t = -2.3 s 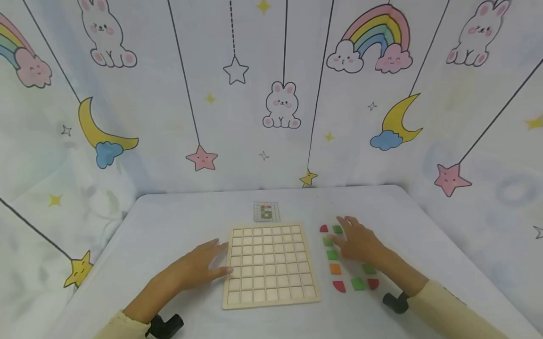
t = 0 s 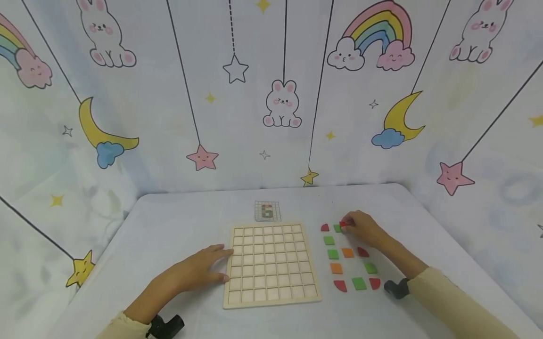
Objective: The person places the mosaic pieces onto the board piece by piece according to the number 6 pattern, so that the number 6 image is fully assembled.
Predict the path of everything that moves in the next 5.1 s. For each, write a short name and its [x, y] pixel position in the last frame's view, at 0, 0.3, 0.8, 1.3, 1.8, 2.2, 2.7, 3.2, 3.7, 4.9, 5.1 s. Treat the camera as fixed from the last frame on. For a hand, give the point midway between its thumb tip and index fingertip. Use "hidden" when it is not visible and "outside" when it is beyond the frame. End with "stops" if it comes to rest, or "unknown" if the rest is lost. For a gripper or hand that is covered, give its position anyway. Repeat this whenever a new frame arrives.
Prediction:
red quarter-circle mosaic piece: [344, 223] [327, 221] [300, 227] [281, 234] [278, 238] stops
green square mosaic piece: [338, 229] [338, 229] [338, 229] [338, 229] [338, 229] [338, 229] [338, 229] [338, 229] [338, 228] [328, 222] [318, 223]
right hand: [345, 228] [328, 224] [300, 229] [282, 239] [281, 239] [284, 235] [324, 218] [341, 227] [341, 230] [330, 223] [321, 224]

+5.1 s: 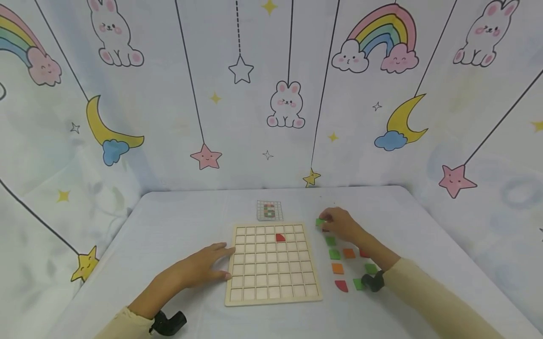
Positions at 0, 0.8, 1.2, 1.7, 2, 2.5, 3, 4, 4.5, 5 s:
green square mosaic piece: [320, 223] [282, 229] [274, 233] [270, 238] stops
right hand: [323, 224] [283, 230] [276, 235] [274, 238] [273, 239] [284, 231] [313, 221] [329, 229] stops

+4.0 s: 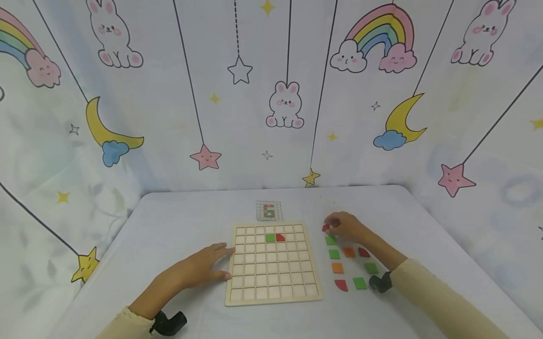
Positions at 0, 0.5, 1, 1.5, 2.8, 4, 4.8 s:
red quarter-circle mosaic piece: [326, 228] [326, 228] [325, 227] [318, 223] [268, 232] [261, 239] [261, 239]
right hand: [328, 228] [328, 229] [327, 230] [320, 224] [269, 234] [262, 240] [291, 226]

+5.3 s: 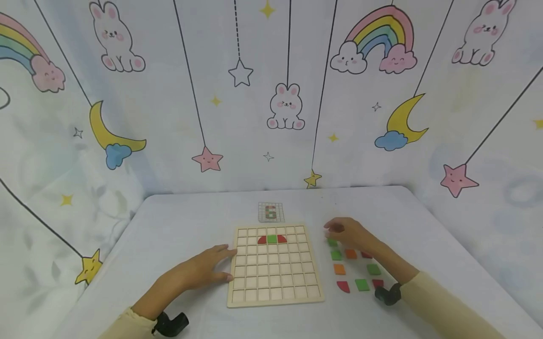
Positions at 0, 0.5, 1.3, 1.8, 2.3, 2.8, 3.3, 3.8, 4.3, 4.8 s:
green square mosaic piece: [333, 243] [333, 243] [332, 242] [328, 238] [304, 235] [273, 240] [264, 248] stops
right hand: [327, 233] [334, 242] [334, 243] [329, 240] [306, 235] [277, 240] [265, 249] [264, 252] [267, 250] [287, 240]

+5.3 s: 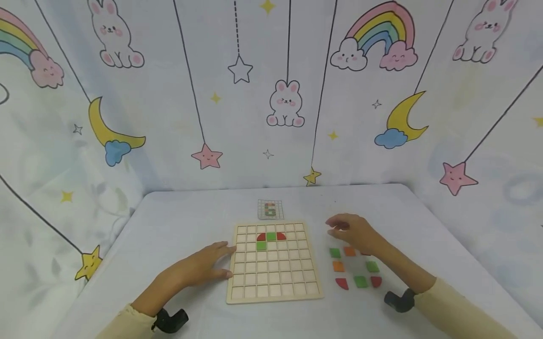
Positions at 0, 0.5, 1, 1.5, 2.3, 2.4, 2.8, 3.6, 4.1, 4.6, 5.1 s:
red quarter-circle mosaic piece: [365, 253] [365, 253] [364, 250] [364, 249] [340, 236] [332, 237] [305, 244] [285, 253] stops
right hand: [330, 229] [358, 245] [365, 253] [365, 254] [340, 241] [333, 242] [305, 248] [283, 256] [283, 256] [293, 250] [332, 242]

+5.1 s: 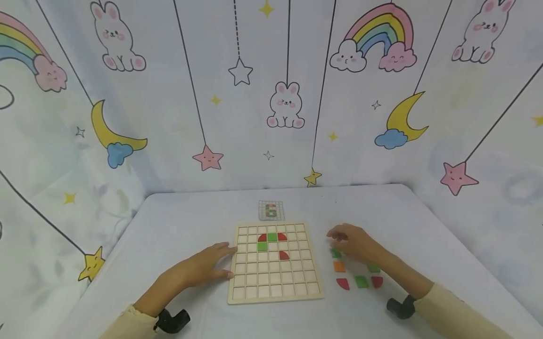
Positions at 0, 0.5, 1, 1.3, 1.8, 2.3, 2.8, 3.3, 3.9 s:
orange square mosaic piece: [350, 252] [350, 252] [350, 251] [351, 251] [348, 250] [333, 242] [304, 243] [282, 250] [273, 255]
right hand: [332, 242] [354, 251] [353, 255] [353, 254] [352, 252] [335, 244] [306, 244] [282, 252] [275, 257]

